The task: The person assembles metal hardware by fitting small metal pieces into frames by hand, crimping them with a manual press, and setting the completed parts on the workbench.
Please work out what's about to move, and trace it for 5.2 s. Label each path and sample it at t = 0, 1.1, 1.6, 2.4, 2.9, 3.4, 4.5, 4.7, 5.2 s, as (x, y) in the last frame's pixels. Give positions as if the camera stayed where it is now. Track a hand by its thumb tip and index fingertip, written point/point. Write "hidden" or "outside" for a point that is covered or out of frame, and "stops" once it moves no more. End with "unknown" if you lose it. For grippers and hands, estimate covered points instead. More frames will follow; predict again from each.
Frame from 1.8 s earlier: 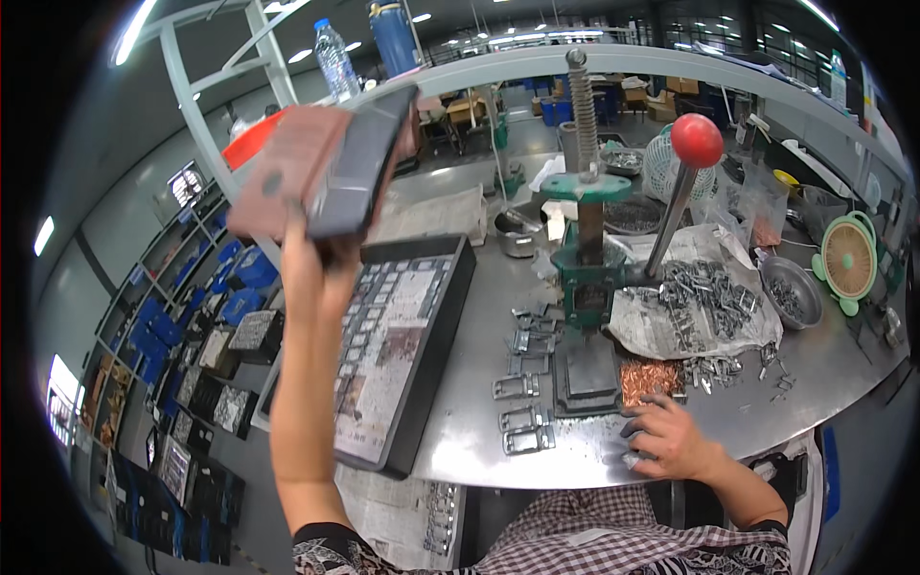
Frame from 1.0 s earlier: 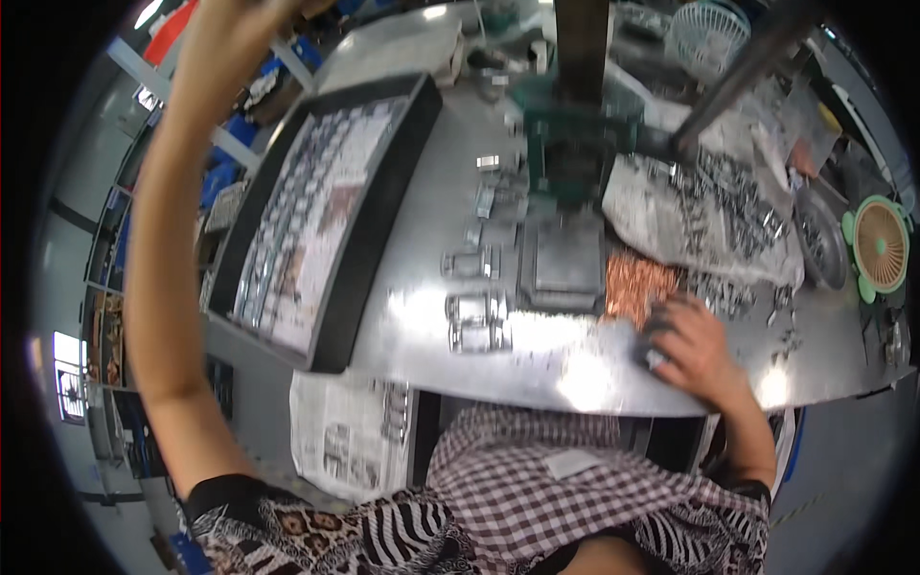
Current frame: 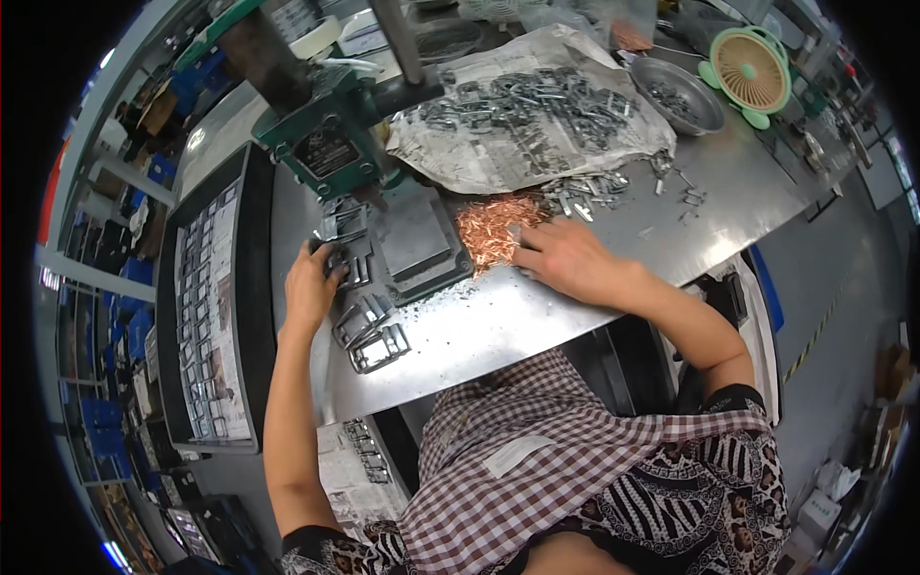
metal buckle frame: (345, 270) (312, 245) (514, 305) (530, 268) (524, 264) (549, 278) (550, 296) (556, 289) (537, 275)
small metal buckle lever: hidden hidden hidden (655, 203) (600, 247) (591, 254) (540, 295) (540, 294) hidden
left hand: (342, 271)/(336, 249) (314, 257)/(316, 253) (514, 314)/(520, 284) (487, 262)/(499, 242) (468, 261)/(484, 241) (511, 283)/(534, 269) (511, 279)/(539, 288) (529, 293)/(545, 285) (525, 298)/(530, 278)
right hand: (536, 272)/(525, 259) (529, 227)/(523, 226) (533, 312)/(527, 285) (652, 230)/(646, 205) (619, 253)/(610, 235) (600, 268)/(590, 239) (571, 310)/(544, 278) (572, 310)/(545, 277) (500, 119)/(493, 110)

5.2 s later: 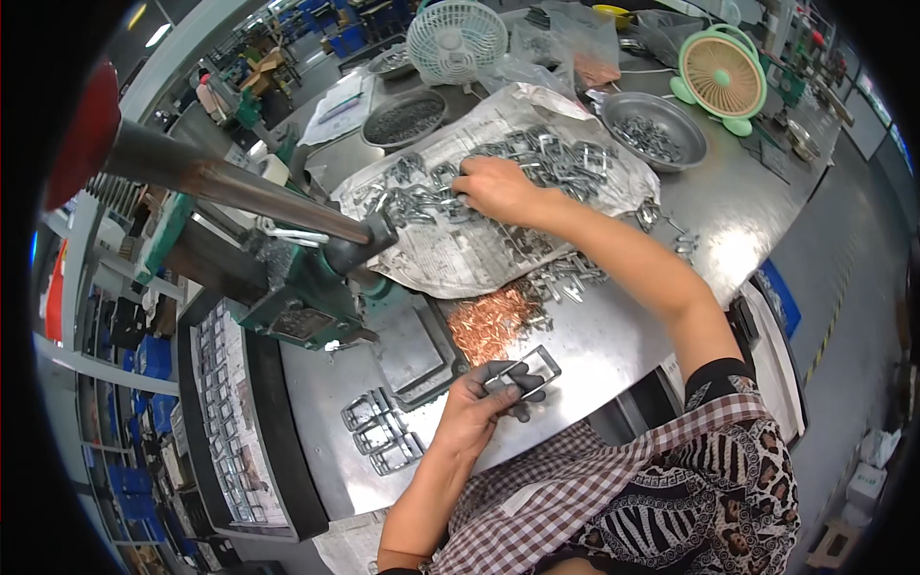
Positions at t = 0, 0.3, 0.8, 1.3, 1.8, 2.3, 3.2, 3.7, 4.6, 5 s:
metal buckle frame: (520, 377) (491, 367) (500, 396) (477, 383) (487, 396) (477, 389) (478, 406) (487, 419) (459, 397) (451, 404)
metal buckle clasp: (460, 190) (479, 209) (479, 370) (485, 386) (496, 402) (477, 389) (481, 393) hidden hidden hidden
small copper pin: hidden hidden hidden hidden hidden hidden hidden hidden (515, 336) (459, 395)
left hand: (517, 388)/(521, 365) (483, 375)/(488, 350) (507, 378)/(511, 363) (487, 385)/(472, 341) (499, 395)/(476, 349) (498, 393)/(468, 353) (492, 400)/(492, 401) (502, 427)/(484, 375) (453, 376)/(456, 344) (436, 384)/(436, 347)
right hand: (471, 202)/(463, 193) (496, 223)/(490, 207) (515, 404)/(478, 374) (516, 405)/(473, 375) (524, 417)/(480, 390) (512, 402)/(478, 386) (519, 379)/(488, 329) (505, 420)/(493, 415) (535, 337)/(527, 322) (474, 397)/(466, 366)

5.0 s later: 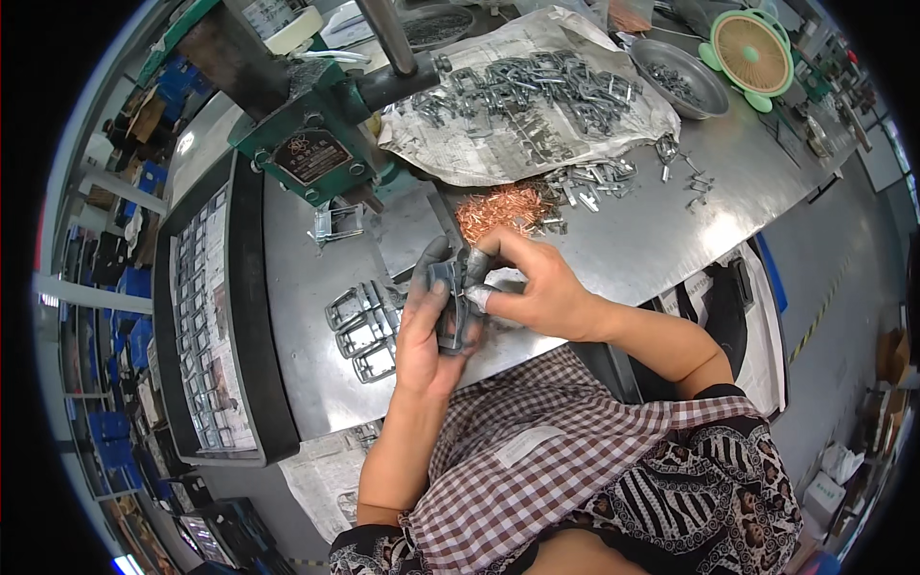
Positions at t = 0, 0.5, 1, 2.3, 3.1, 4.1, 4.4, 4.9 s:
metal buckle frame: (450, 305) (440, 303) (403, 241) (407, 246) (396, 209) (417, 280) (493, 283) (457, 300)
small metal buckle insert: hidden hidden hidden hidden hidden (681, 206) (572, 263) (479, 298)
left hand: (438, 276)/(439, 241) (435, 283)/(417, 249) (397, 255)/(411, 199) (420, 252)/(400, 231) (413, 220)/(380, 202) (397, 277)/(428, 250) (511, 301)/(500, 276) (480, 313)/(447, 293)
right hand: (480, 294)/(475, 256) (478, 312)/(468, 288) (506, 213)/(492, 200) (430, 235)/(418, 211) outside (682, 216)/(693, 211) (599, 274)/(590, 252) (506, 311)/(489, 288)

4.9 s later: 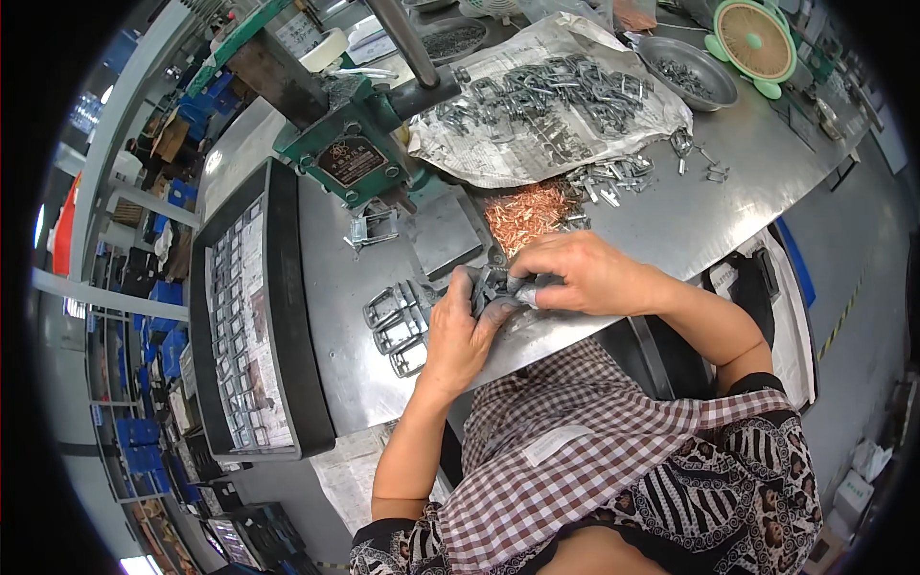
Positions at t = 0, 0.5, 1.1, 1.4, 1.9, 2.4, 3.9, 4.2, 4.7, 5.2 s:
metal buckle frame: (490, 289) (497, 281) (481, 295) (446, 290) (379, 291) (399, 420) hidden hidden hidden hidden
row of assembled metal buckles: (398, 329) (398, 329) (398, 329) (398, 329) (398, 329) (412, 467) hidden hidden hidden hidden
bunch of metal buckle frames: hidden hidden hidden hidden hidden hidden (254, 329) (253, 323) (270, 288) (399, 266)
metal buckle frame: hidden hidden (376, 226) (376, 226) (376, 226) (376, 226) (376, 226) (376, 226) (376, 226) (407, 244)
left hand: (512, 301)/(481, 285) (510, 301)/(482, 279) (496, 306)/(470, 299) (455, 288)/(438, 284) (389, 300)/(371, 273) (412, 488)/(402, 454) (249, 388)/(234, 355) (249, 345)/(247, 308) (273, 302)/(258, 259) (344, 216)/(351, 197)
right hand: (535, 297)/(520, 277) (535, 297)/(517, 274) (519, 307)/(498, 269) (475, 298)/(462, 271) (572, 263)/(560, 252) (613, 269)/(599, 259) (638, 257)/(630, 232) (625, 268)/(616, 246) (609, 276)/(601, 253) (604, 287)/(595, 269)

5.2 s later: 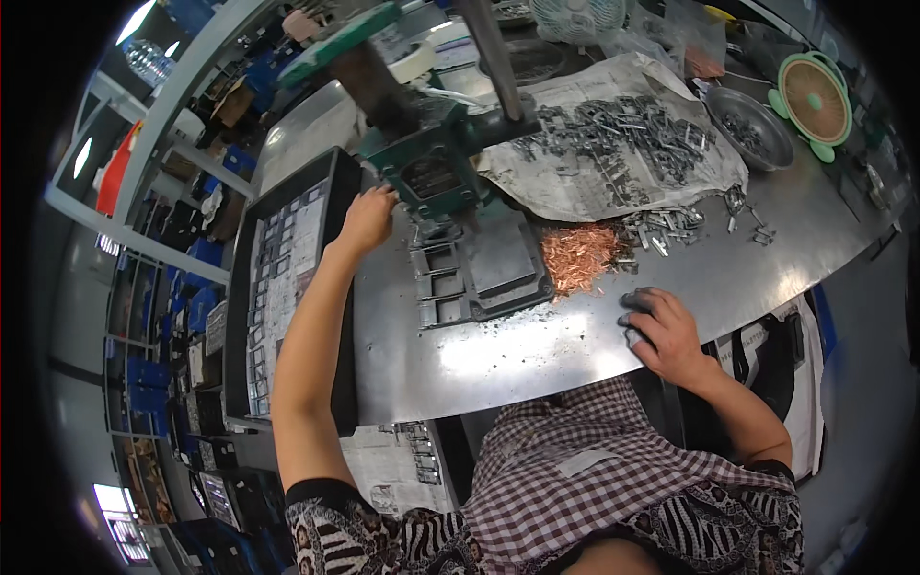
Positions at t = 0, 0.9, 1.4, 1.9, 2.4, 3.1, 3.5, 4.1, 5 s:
metal buckle frame: (450, 268) (522, 331) (575, 337) (578, 326) (561, 309) (603, 317) (600, 337) (611, 332) (562, 311)
small metal buckle lever: hidden hidden hidden hidden (655, 245) (656, 272) (596, 333) hidden hidden
left hand: (388, 223)/(396, 204) (518, 324)/(522, 314) (565, 337)/(576, 319) (575, 334)/(584, 299) (527, 305)/(542, 282) (567, 312)/(589, 301) (561, 303)/(593, 316) (596, 347)/(604, 321) (548, 323)/(554, 297)
right hand: (636, 337)/(631, 319) (571, 291)/(562, 276) (589, 273)/(584, 260) (599, 329)/(591, 307) (662, 254)/(659, 237) (667, 290)/(659, 260) (622, 347)/(600, 314) (626, 328)/(605, 291) (641, 168)/(631, 158)

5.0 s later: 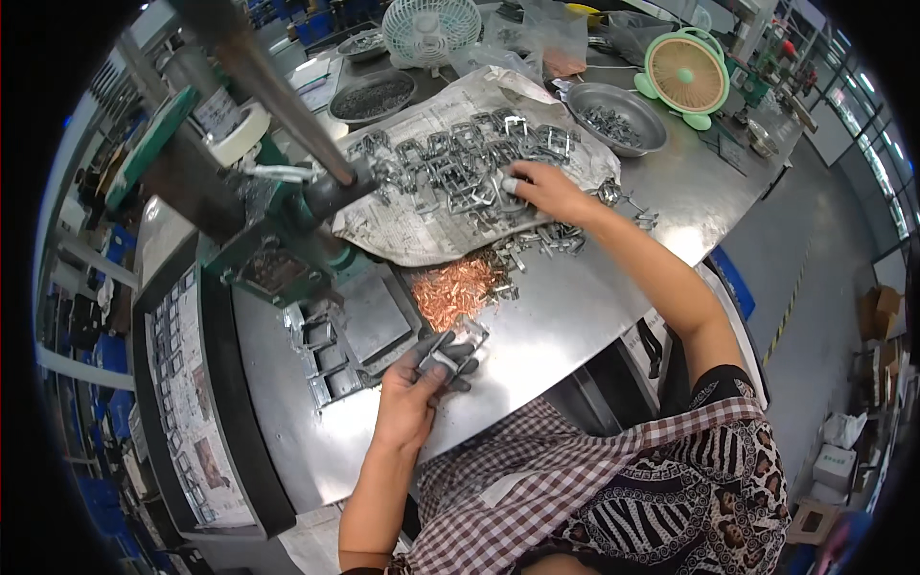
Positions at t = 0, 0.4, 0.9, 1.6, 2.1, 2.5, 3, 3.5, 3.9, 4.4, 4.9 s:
metal buckle frame: (454, 352) (453, 359) (449, 365) (457, 378) (450, 377) (415, 370) (428, 374) (408, 379) (401, 385) (394, 400) (370, 332)
metal buckle clasp: (506, 194) (456, 357) (457, 366) (457, 373) (451, 356) hidden hidden hidden hidden hidden hidden
small copper pin: hidden hidden hidden hidden hidden hidden (452, 297) (419, 373) (411, 375) hidden hidden
left hand: (445, 365)/(446, 337) (452, 359)/(455, 337) (454, 367)/(434, 325) (456, 388)/(435, 333) (458, 359)/(465, 365) (415, 356)/(425, 357) (417, 351)/(427, 346) (390, 360)/(392, 327) (383, 366)/(381, 333) (377, 379)/(351, 352) (365, 337)/(378, 293)
right hand: (511, 187)/(501, 179) (471, 354)/(442, 343) (481, 378)/(443, 343) (484, 389)/(448, 367) (486, 337)/(453, 296) (471, 300)/(460, 289) (470, 301)/(454, 287) (443, 373)/(423, 351) (431, 381)/(415, 354) (418, 398)/(402, 382) (468, 281)/(456, 271)

